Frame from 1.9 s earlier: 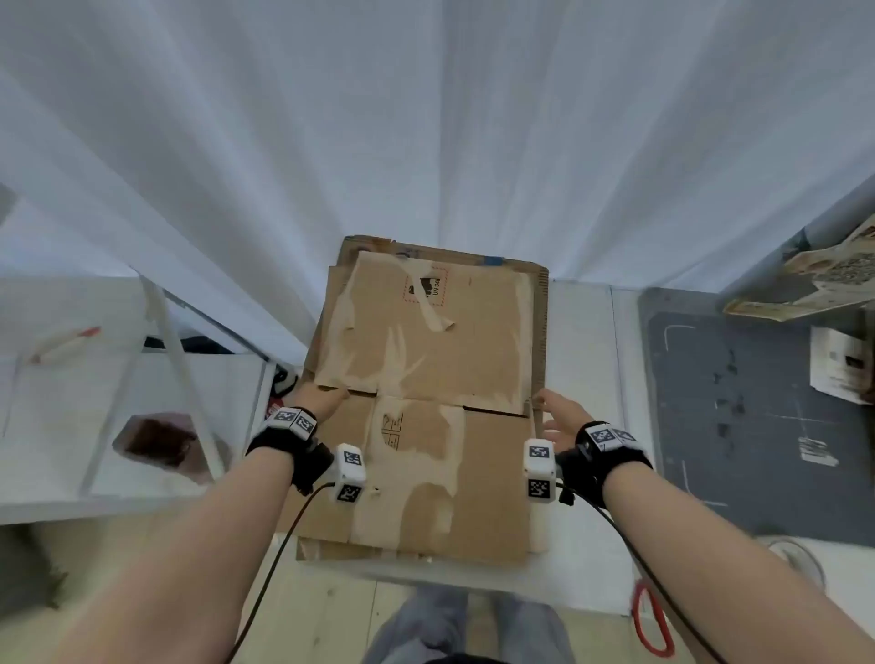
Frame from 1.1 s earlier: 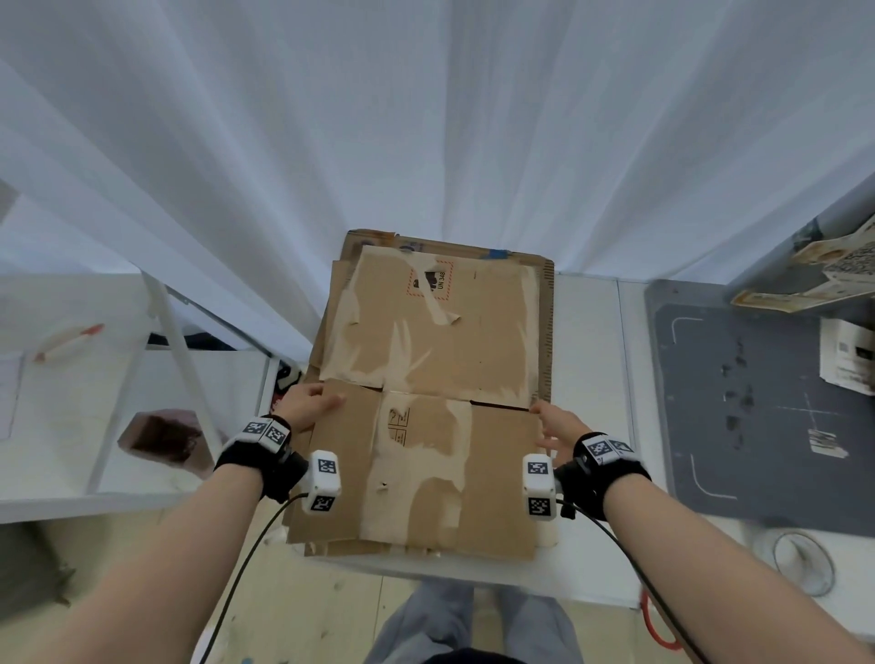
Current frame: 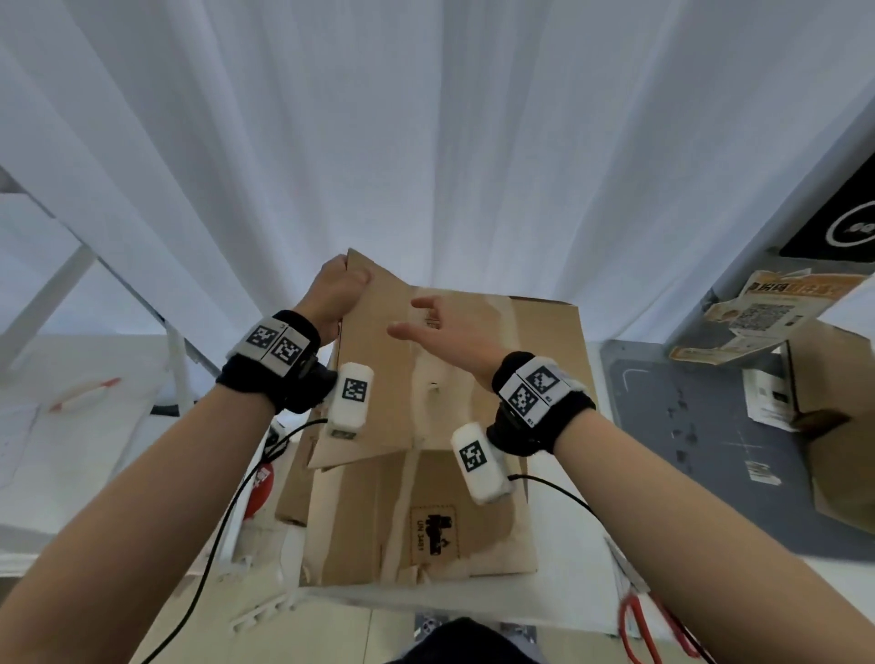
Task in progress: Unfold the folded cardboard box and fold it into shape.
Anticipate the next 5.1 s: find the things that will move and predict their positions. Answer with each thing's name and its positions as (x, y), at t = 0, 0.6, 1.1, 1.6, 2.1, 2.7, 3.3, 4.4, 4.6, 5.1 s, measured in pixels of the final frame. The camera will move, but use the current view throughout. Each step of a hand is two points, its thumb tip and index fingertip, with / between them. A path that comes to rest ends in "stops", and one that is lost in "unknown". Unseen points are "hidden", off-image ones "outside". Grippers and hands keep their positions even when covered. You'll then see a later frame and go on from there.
brown cardboard box: (444, 372) (438, 371) (432, 356) (463, 324) (478, 326) (508, 349) (531, 359) (534, 363) (538, 365) (540, 378)
left hand: (364, 275)/(375, 277) (406, 224)/(410, 255) (323, 333)/(324, 348) (365, 379)/(350, 386) (378, 291)/(380, 292) (483, 331)/(462, 336) (479, 331)/(479, 338) (483, 285)/(449, 207) (478, 279)/(448, 206) (483, 325)/(480, 317)
right hand: (387, 326)/(412, 304) (450, 293)/(444, 290) (486, 285)/(472, 268) (563, 219)/(546, 187) (646, 234)/(630, 231) (597, 261)/(584, 270) (608, 312)/(597, 341) (631, 360)/(626, 353) (638, 360)/(629, 356) (629, 364)/(640, 352)

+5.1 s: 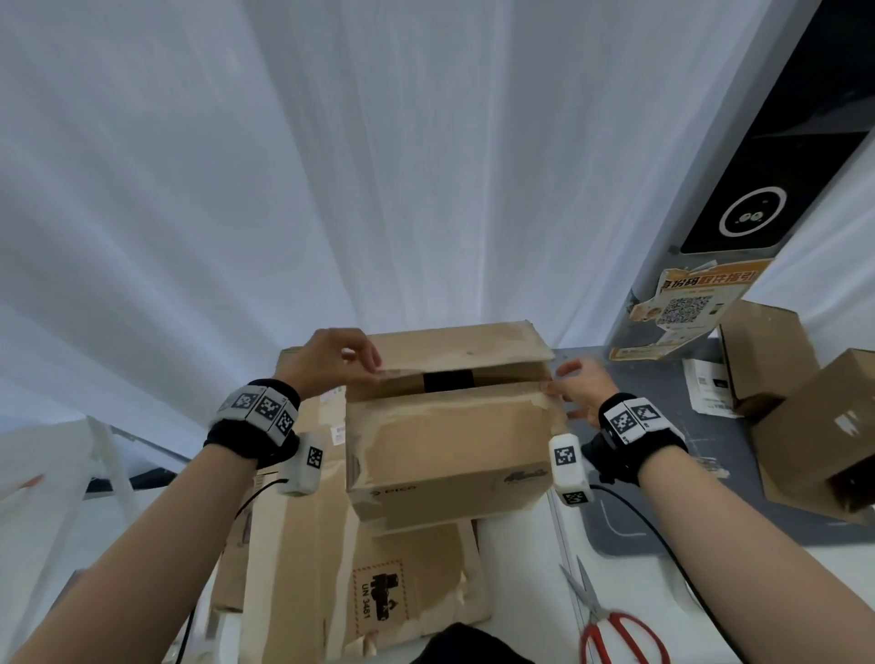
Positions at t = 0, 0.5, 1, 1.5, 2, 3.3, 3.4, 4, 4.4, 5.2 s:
brown cardboard box: (448, 424) (449, 423) (445, 423) (437, 426) (411, 409) (486, 326) (488, 325) (512, 384) (495, 409) (500, 437)
left hand: (378, 380)/(372, 373) (418, 447)/(425, 382) (472, 489)/(460, 378) (463, 487)/(448, 389) (397, 438)/(379, 345) (403, 446)/(392, 328) (413, 450)/(389, 323) (365, 390)/(430, 398) (402, 451)/(426, 460) (447, 409)/(412, 372)
right hand: (543, 392)/(553, 376) (533, 385)/(534, 354) (529, 378)/(547, 359) (543, 365)/(528, 376) (528, 404)/(521, 433) (623, 359)/(605, 373) (631, 351)/(605, 367) (590, 336)/(596, 371) (525, 386)/(550, 392) (501, 490)/(510, 483)

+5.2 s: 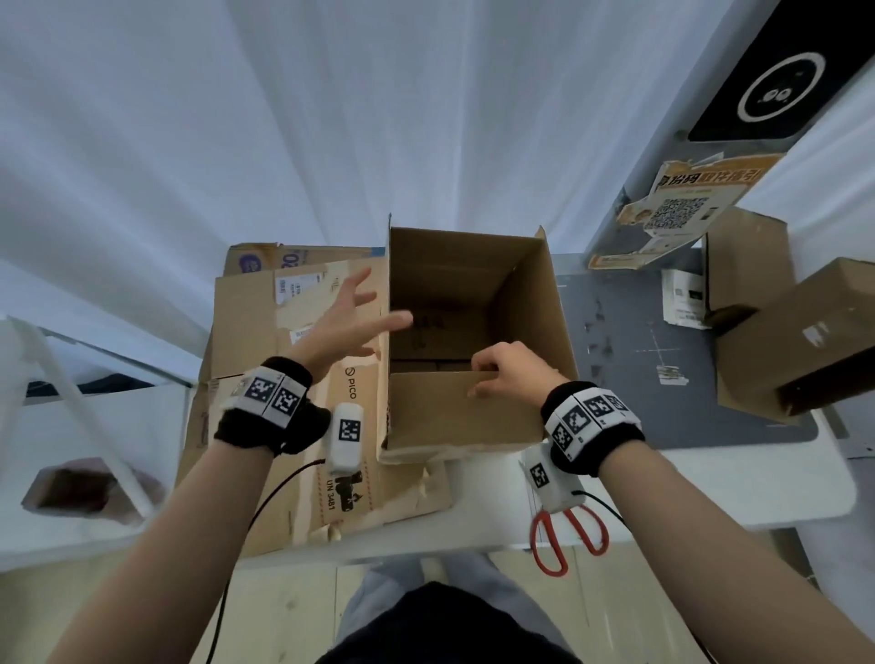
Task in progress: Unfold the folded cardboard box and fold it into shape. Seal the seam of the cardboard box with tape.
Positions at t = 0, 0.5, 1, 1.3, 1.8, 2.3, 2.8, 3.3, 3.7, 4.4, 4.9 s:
brown cardboard box: (468, 342) (445, 351) (450, 356) (444, 358) (449, 360) (477, 361) (475, 363) (476, 358) (485, 357) stops
left hand: (409, 311)/(372, 269) (325, 331)/(368, 255) (424, 390)/(411, 320) (427, 413)/(408, 323) (428, 415)/(414, 329) (469, 415)/(444, 330) (475, 413)/(446, 329) (466, 407)/(448, 330) (400, 349)/(407, 271) (512, 419)/(499, 342) (507, 416)/(495, 341)
right hand: (465, 395)/(475, 388) (453, 399)/(450, 371) (460, 393)/(458, 366) (478, 381)/(463, 364) (549, 359)/(546, 330) (589, 351)/(580, 332) (527, 345)/(530, 324) (508, 398)/(510, 362) (506, 399)/(518, 361) (535, 386)/(522, 370) (620, 448)/(617, 453)

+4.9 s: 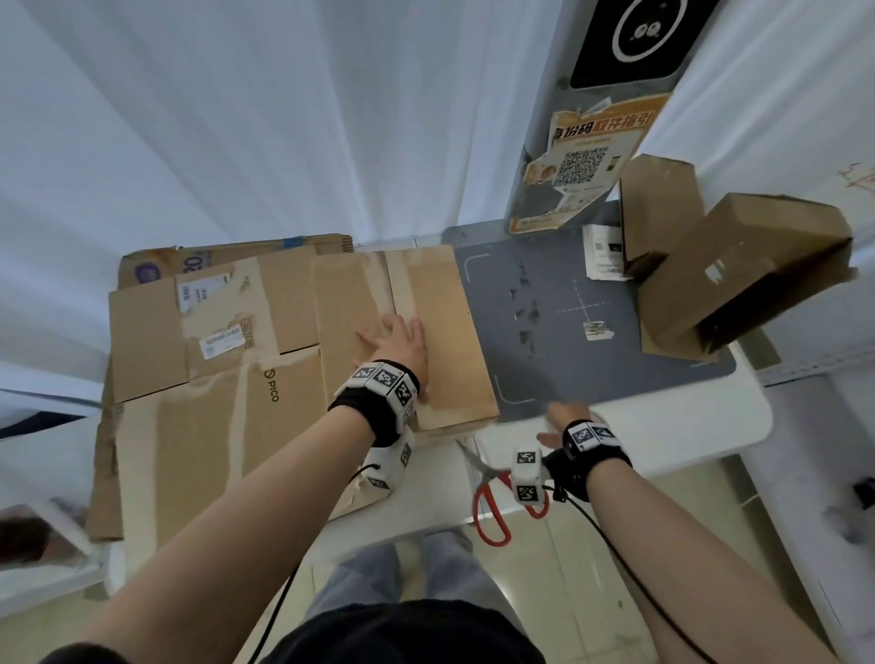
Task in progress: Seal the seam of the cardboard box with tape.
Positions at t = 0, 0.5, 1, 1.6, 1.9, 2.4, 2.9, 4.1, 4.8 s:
roll of clear tape: (583, 431) (588, 430) (562, 378) (417, 327) (415, 331) (419, 335) (434, 332) (414, 285) (395, 268)
left hand: (428, 397)/(409, 322) (427, 399)/(410, 322) (428, 401)/(411, 323) (384, 320)/(385, 304) (392, 326)/(391, 325) (390, 337)/(386, 337) (395, 330)/(391, 332) (391, 240)/(378, 233) (379, 233)/(371, 228)
right hand: (547, 411)/(548, 415) (555, 444)/(568, 444) (562, 370)/(555, 377) (422, 343)/(420, 332) (417, 353)/(422, 338) (416, 355)/(421, 341) (421, 330)/(428, 323) (401, 283)/(394, 280) (384, 270)/(416, 305)

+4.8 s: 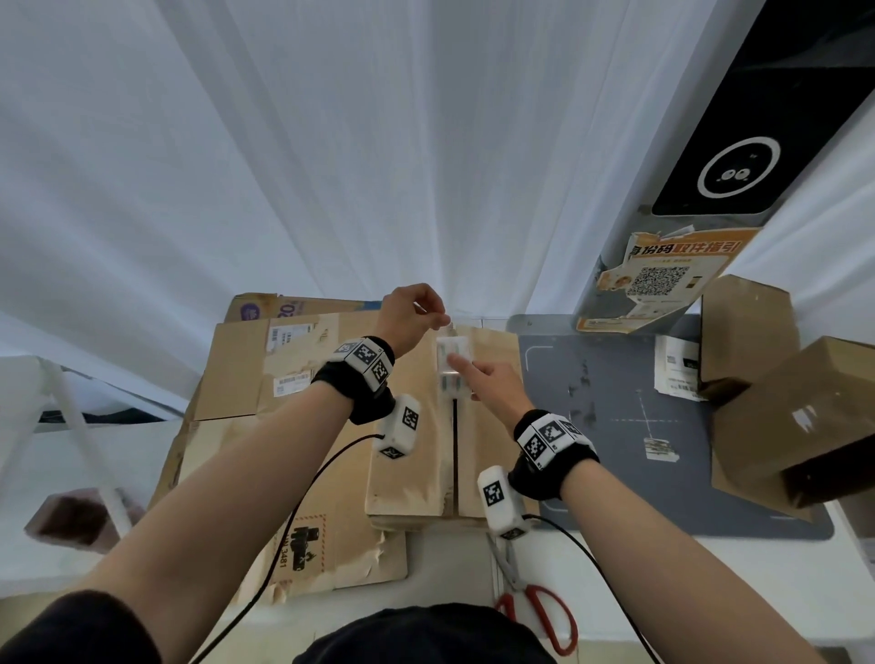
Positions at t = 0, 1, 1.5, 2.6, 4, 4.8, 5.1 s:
roll of clear tape: (453, 367) (453, 344) (453, 342) (457, 353) (456, 351) (457, 350) (452, 367)
left hand: (447, 321)/(441, 316) (447, 319)/(441, 312) (454, 318)/(451, 317) (452, 327)/(450, 324) (457, 330)/(446, 338) (456, 332)/(461, 333) (455, 333)/(459, 332)
right hand: (444, 356)/(468, 392) (442, 357)/(445, 358) (443, 355)/(444, 361) (447, 369)/(443, 362) (448, 368)/(443, 360) (449, 364)/(439, 365) (447, 362)/(440, 375)

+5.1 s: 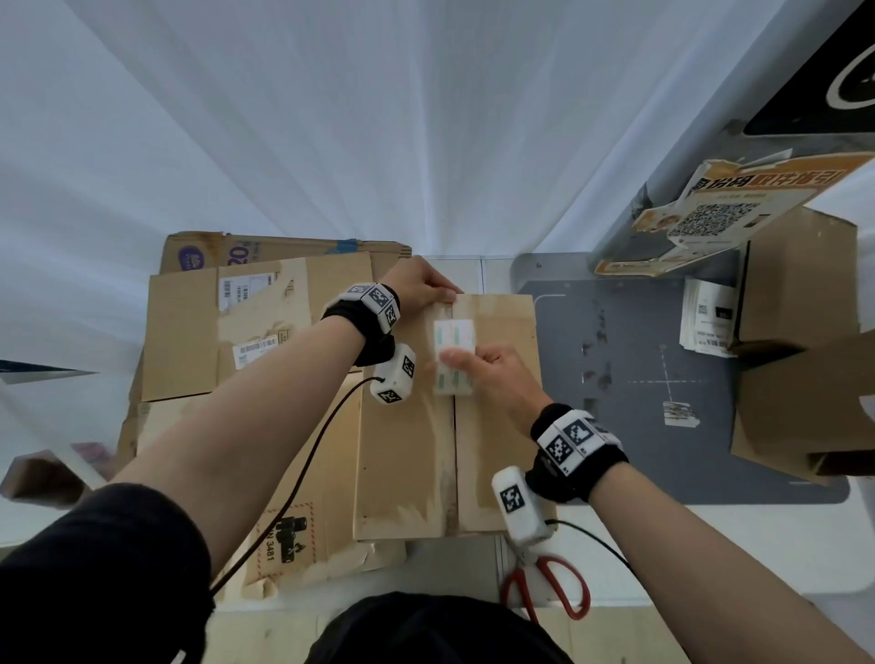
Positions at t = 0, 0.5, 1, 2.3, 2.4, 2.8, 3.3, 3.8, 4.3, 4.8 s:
roll of clear tape: (454, 356) (464, 406) (466, 406) (464, 403) (462, 404) (464, 402) (462, 403) (466, 389) (462, 406) (464, 432)
left hand: (452, 295)/(457, 292) (455, 300)/(460, 293) (440, 315)/(465, 312) (435, 388)/(459, 333) (435, 399)/(463, 338) (438, 419)/(466, 339) (427, 442)/(463, 338) (431, 423)/(461, 324) (433, 421)/(461, 330) (434, 423)/(461, 336)
right hand: (447, 351)/(438, 364) (455, 385)/(451, 409) (449, 382)/(455, 410) (453, 394)/(440, 407) (451, 400)/(437, 407) (452, 398)/(439, 404) (454, 415)/(442, 406) (459, 397)/(450, 392) (453, 395)/(447, 405) (449, 403)/(451, 425)

